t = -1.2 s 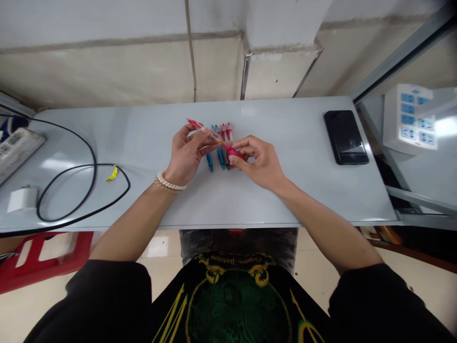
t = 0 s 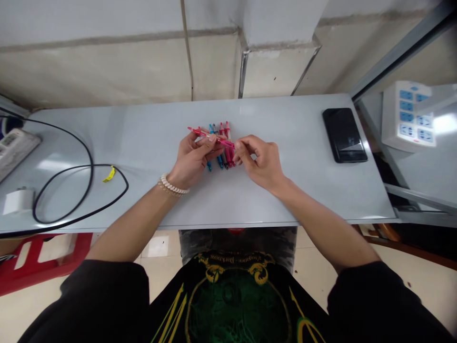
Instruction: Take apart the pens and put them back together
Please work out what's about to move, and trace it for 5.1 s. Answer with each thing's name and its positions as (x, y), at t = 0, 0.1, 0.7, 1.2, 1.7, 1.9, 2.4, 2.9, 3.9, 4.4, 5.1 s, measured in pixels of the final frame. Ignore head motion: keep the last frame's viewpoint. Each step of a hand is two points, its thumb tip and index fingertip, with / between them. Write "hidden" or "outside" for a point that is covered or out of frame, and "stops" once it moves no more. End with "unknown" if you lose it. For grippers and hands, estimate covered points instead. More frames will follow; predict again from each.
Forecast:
right hand: (233, 145)/(233, 149) (230, 150)/(230, 141) (227, 152)/(228, 148) stops

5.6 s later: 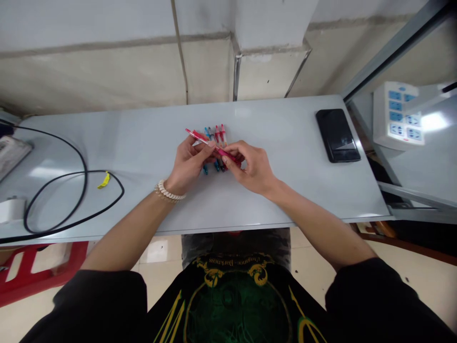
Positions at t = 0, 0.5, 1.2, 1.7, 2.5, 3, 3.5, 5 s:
pink click pen: (214, 146) (210, 142) (209, 141) (213, 140) (158, 139) (154, 129) (144, 144) (144, 144)
pink click pen: (224, 134) (224, 134) (224, 134) (224, 134) (224, 134) (224, 134) (228, 140) (204, 139)
blue pen with pink top: (205, 169) (205, 169) (205, 169) (205, 169) (205, 169) (205, 169) (200, 153) (214, 160)
left hand: (219, 142)/(209, 142) (217, 141)/(205, 139) (215, 141)/(204, 141) (211, 134)/(208, 138) (122, 95)/(156, 130) (162, 140)/(158, 137) (201, 141)/(197, 138) (202, 129)/(198, 136)
right hand: (223, 157)/(222, 154) (220, 155)/(221, 151) (222, 150)/(225, 165) (221, 154)/(222, 158) (226, 154)/(229, 161) (227, 156)/(225, 154) (230, 159)/(230, 160) (224, 148)/(220, 147)

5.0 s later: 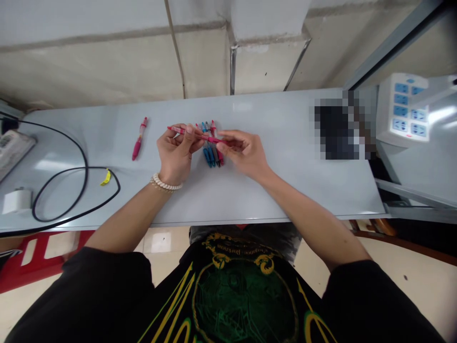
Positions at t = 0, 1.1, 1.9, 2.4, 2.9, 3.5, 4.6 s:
pink click pen: (196, 134) (199, 136) (200, 138) (198, 138) (200, 139) (194, 136) (184, 131)
left hand: (194, 124)/(191, 131) (194, 121)/(193, 132) (193, 123)/(191, 131) (191, 120)/(191, 130) (193, 122)/(193, 131) (194, 121)/(192, 132) (184, 115)/(186, 130)
right hand: (216, 143)/(214, 142) (217, 145)/(217, 140) (215, 152)/(218, 144) (218, 143)/(218, 144) (213, 156)/(218, 144) (214, 152)/(217, 148) (215, 142)/(224, 150)

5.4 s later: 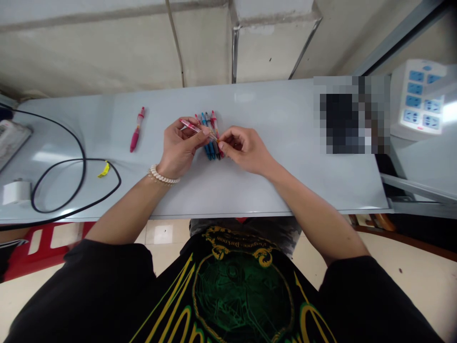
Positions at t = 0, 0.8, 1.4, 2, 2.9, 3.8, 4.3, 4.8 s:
pink click pen: (198, 130) (198, 130) (199, 130) (199, 131) (200, 130) (189, 122) (200, 129) (198, 130)
left hand: (211, 130)/(197, 124) (210, 128)/(198, 123) (211, 128)/(198, 124) (211, 128)/(199, 124) (212, 129)/(199, 125) (198, 114)/(189, 120) (210, 127)/(199, 126) (211, 128)/(201, 127)

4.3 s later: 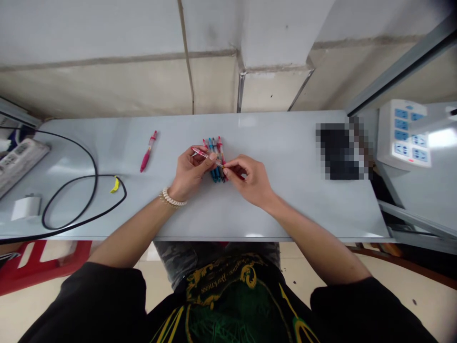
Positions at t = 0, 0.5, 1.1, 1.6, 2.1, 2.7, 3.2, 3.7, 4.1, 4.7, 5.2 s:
pink click pen: (208, 156) (206, 156) (189, 147) (188, 146) (191, 148) (192, 149) (211, 160) (206, 156) (203, 156) (203, 156) (200, 158)
left hand: (217, 156)/(207, 152) (219, 157)/(209, 153) (204, 142)/(192, 144) (202, 141)/(191, 146) (203, 140)/(190, 147) (203, 141)/(193, 146) (215, 158)/(204, 152) (210, 150)/(199, 148) (208, 150)/(198, 147) (211, 147)/(199, 147) (207, 152)/(200, 150)
right hand: (224, 170)/(222, 171) (224, 169)/(223, 171) (223, 164)/(228, 163) (233, 154)/(237, 156) (232, 164)/(227, 161) (230, 166)/(223, 163) (221, 167)/(221, 168) (219, 167)/(221, 169) (218, 172)/(221, 165) (219, 169)/(222, 165) (221, 163)/(230, 184)

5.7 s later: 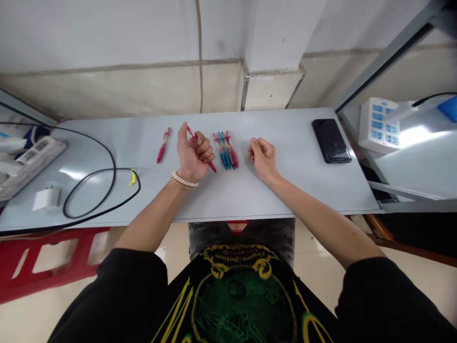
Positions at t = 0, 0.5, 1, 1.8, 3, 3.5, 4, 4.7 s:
pink click pen: (201, 149) (182, 136) (170, 146) (170, 146) (170, 146) (170, 146) (170, 146) hidden
pink click pen: (231, 150) (231, 150) (237, 147) (242, 148) stops
left hand: (182, 111)/(196, 143) (180, 112)/(173, 122) (203, 139)/(194, 132) (212, 116)/(196, 123) (223, 107)/(215, 103) (260, 132)/(266, 113) (251, 132)/(263, 121) (240, 102)/(256, 94)
right hand: (254, 133)/(253, 152) (231, 138)/(238, 141) (238, 157)/(234, 159) (241, 141)/(241, 141) (232, 124)/(231, 116) (221, 131)/(206, 121) (227, 110)/(223, 103) (239, 83)/(219, 72)

